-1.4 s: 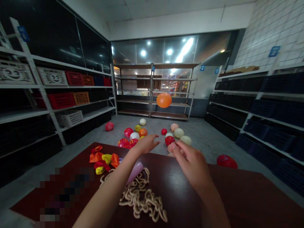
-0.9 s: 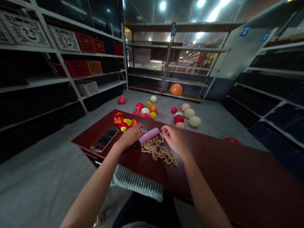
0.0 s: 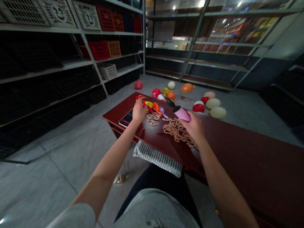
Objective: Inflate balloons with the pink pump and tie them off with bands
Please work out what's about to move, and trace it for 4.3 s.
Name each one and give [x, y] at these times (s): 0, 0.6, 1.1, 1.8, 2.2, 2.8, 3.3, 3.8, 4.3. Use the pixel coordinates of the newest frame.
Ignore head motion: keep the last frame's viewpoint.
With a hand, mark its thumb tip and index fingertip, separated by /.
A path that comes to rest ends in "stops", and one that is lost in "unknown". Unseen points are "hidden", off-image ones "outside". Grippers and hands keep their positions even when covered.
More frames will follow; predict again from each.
pink hand pump with black nozzle: [181, 113] [184, 127] [186, 127] [190, 131] [205, 129] [195, 132] [188, 140] [184, 143] [185, 143]
yellow balloon: [149, 104] [147, 107] [165, 111] [176, 120] [188, 125] [181, 117] [156, 109] [151, 109] [157, 110]
left hand: [146, 106]/[146, 99] [147, 103]/[147, 104] [164, 99]/[165, 104] [177, 108]/[175, 115] [176, 108]/[178, 119] [185, 115]/[190, 114] [165, 108]/[156, 100] [160, 106]/[149, 100] [168, 107]/[158, 99]
right hand: [179, 119]/[184, 112] [188, 122]/[182, 125] [193, 122]/[182, 122] [200, 121]/[186, 125] [215, 121]/[197, 119] [203, 122]/[189, 124] [189, 128]/[178, 133] [185, 132]/[177, 137] [186, 130]/[179, 137]

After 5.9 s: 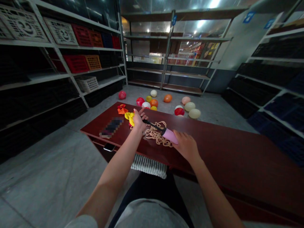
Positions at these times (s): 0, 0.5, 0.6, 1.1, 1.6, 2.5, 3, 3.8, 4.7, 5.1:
pink hand pump with black nozzle: [169, 135] [177, 134] [177, 133] [181, 132] [174, 133] [182, 130] [177, 131] [179, 130] [176, 130] [173, 132]
yellow balloon: [131, 118] [130, 119] [130, 116] [152, 110] [134, 112] [141, 97] [145, 110] [121, 87] [145, 103] [118, 100]
left hand: [135, 108]/[142, 111] [138, 105]/[141, 113] [143, 106]/[146, 114] [166, 111]/[168, 119] [148, 111]/[151, 117] [154, 100]/[159, 111] [158, 108]/[161, 119] [139, 90]/[143, 104] [159, 104]/[162, 115] [135, 98]/[138, 110]
right hand: [173, 141]/[173, 131] [178, 138]/[180, 131] [179, 139]/[181, 131] [182, 137]/[185, 130] [175, 139]/[179, 131] [179, 134]/[184, 130] [177, 135]/[181, 131] [174, 136]/[179, 129] [175, 136]/[179, 129] [173, 137]/[176, 132]

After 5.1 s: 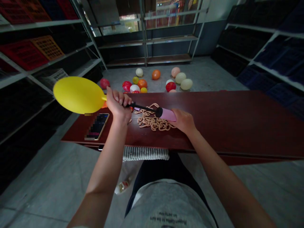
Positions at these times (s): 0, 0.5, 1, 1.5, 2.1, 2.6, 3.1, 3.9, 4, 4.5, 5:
pink hand pump with black nozzle: [167, 115] [178, 106] [180, 105] [169, 112] [174, 103] [179, 101] [166, 109] [173, 103] [174, 102] [170, 105] [162, 111]
yellow balloon: [79, 95] [104, 51] [145, 59] [93, 85] [91, 18] [166, 19] [109, 84] [84, 31] [98, 31] [128, 87] [87, 94]
left hand: [106, 85]/[115, 101] [122, 49]/[136, 74] [163, 69]/[169, 85] [123, 78]/[133, 95] [127, 33]/[137, 60] [181, 58]/[178, 79] [131, 76]/[141, 90] [121, 41]/[130, 63] [132, 44]/[140, 64] [149, 81]/[151, 90] [114, 83]/[117, 94]
right hand: [168, 119]/[170, 112] [172, 115]/[176, 107] [174, 113]/[178, 104] [167, 119]/[171, 113] [167, 112]/[171, 107] [169, 109]/[172, 102] [164, 116]/[167, 110] [169, 112]/[172, 108] [169, 111]/[173, 107] [170, 112]/[174, 109] [165, 117]/[167, 112]

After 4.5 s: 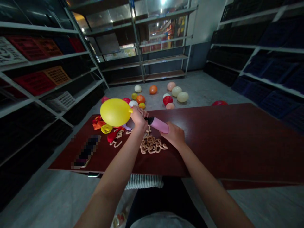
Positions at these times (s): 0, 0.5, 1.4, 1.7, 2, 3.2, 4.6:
pink hand pump with black nozzle: [159, 125] [151, 132] [164, 121] [156, 125] [150, 131] [160, 122] [165, 121]
yellow balloon: [115, 112] [73, 123] [131, 62] [107, 104] [75, 120] [118, 80] [129, 65]
left hand: [136, 104]/[138, 113] [101, 109]/[104, 120] [152, 85]/[154, 100] [134, 103]/[136, 112] [109, 111]/[110, 120] [136, 92]/[144, 103] [153, 80]/[155, 96]
right hand: [162, 131]/[165, 128] [157, 137]/[159, 131] [160, 128]/[164, 124] [158, 132]/[161, 127] [155, 138]/[156, 131] [159, 130]/[162, 125] [160, 129]/[165, 125]

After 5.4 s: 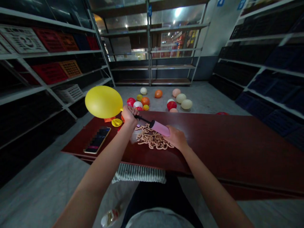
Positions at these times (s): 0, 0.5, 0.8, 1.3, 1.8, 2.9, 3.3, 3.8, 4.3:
pink hand pump with black nozzle: [160, 128] [169, 123] [173, 121] [162, 126] [158, 129] [166, 125] [160, 129] [172, 122] [177, 122]
yellow balloon: [104, 102] [92, 53] [148, 77] [121, 110] [77, 99] [126, 88] [96, 104] [111, 58] [169, 61]
left hand: [130, 105]/[129, 112] [130, 73]/[133, 89] [162, 90]/[164, 99] [141, 108]/[140, 112] [114, 93]/[114, 102] [148, 100]/[150, 105] [120, 101]/[119, 106] [148, 65]/[150, 80] [174, 89]/[173, 100]
right hand: [164, 135]/[164, 129] [166, 132]/[169, 127] [169, 128]/[173, 126] [166, 133]/[168, 129] [162, 135]/[164, 129] [167, 132]/[169, 126] [164, 136]/[164, 129] [167, 131]/[171, 126] [169, 128]/[174, 125]

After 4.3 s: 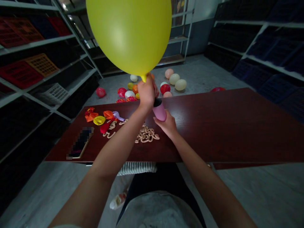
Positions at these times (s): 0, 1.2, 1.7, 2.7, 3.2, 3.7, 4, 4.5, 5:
pink hand pump with black nozzle: [160, 110] [153, 112] [157, 110] [144, 116] [159, 109] [146, 117] [142, 121] [150, 113] [159, 109]
yellow balloon: [130, 30] [26, 45] [132, 39] [39, 63] [146, 45] [73, 91] [46, 106] [40, 57] [136, 32]
left hand: [149, 72]/[149, 86] [108, 54]/[115, 71] [139, 83]/[140, 91] [69, 64]/[81, 80] [154, 68]/[156, 83] [115, 92]/[120, 102] [90, 96]/[93, 106] [93, 52]/[102, 69] [147, 76]/[146, 86]
right hand: [154, 118]/[159, 114] [154, 120]/[158, 114] [156, 118]/[161, 113] [146, 124]/[150, 115] [152, 116]/[157, 113] [150, 123]/[152, 116] [148, 127]/[149, 119] [151, 120]/[156, 114] [154, 116]/[160, 113]

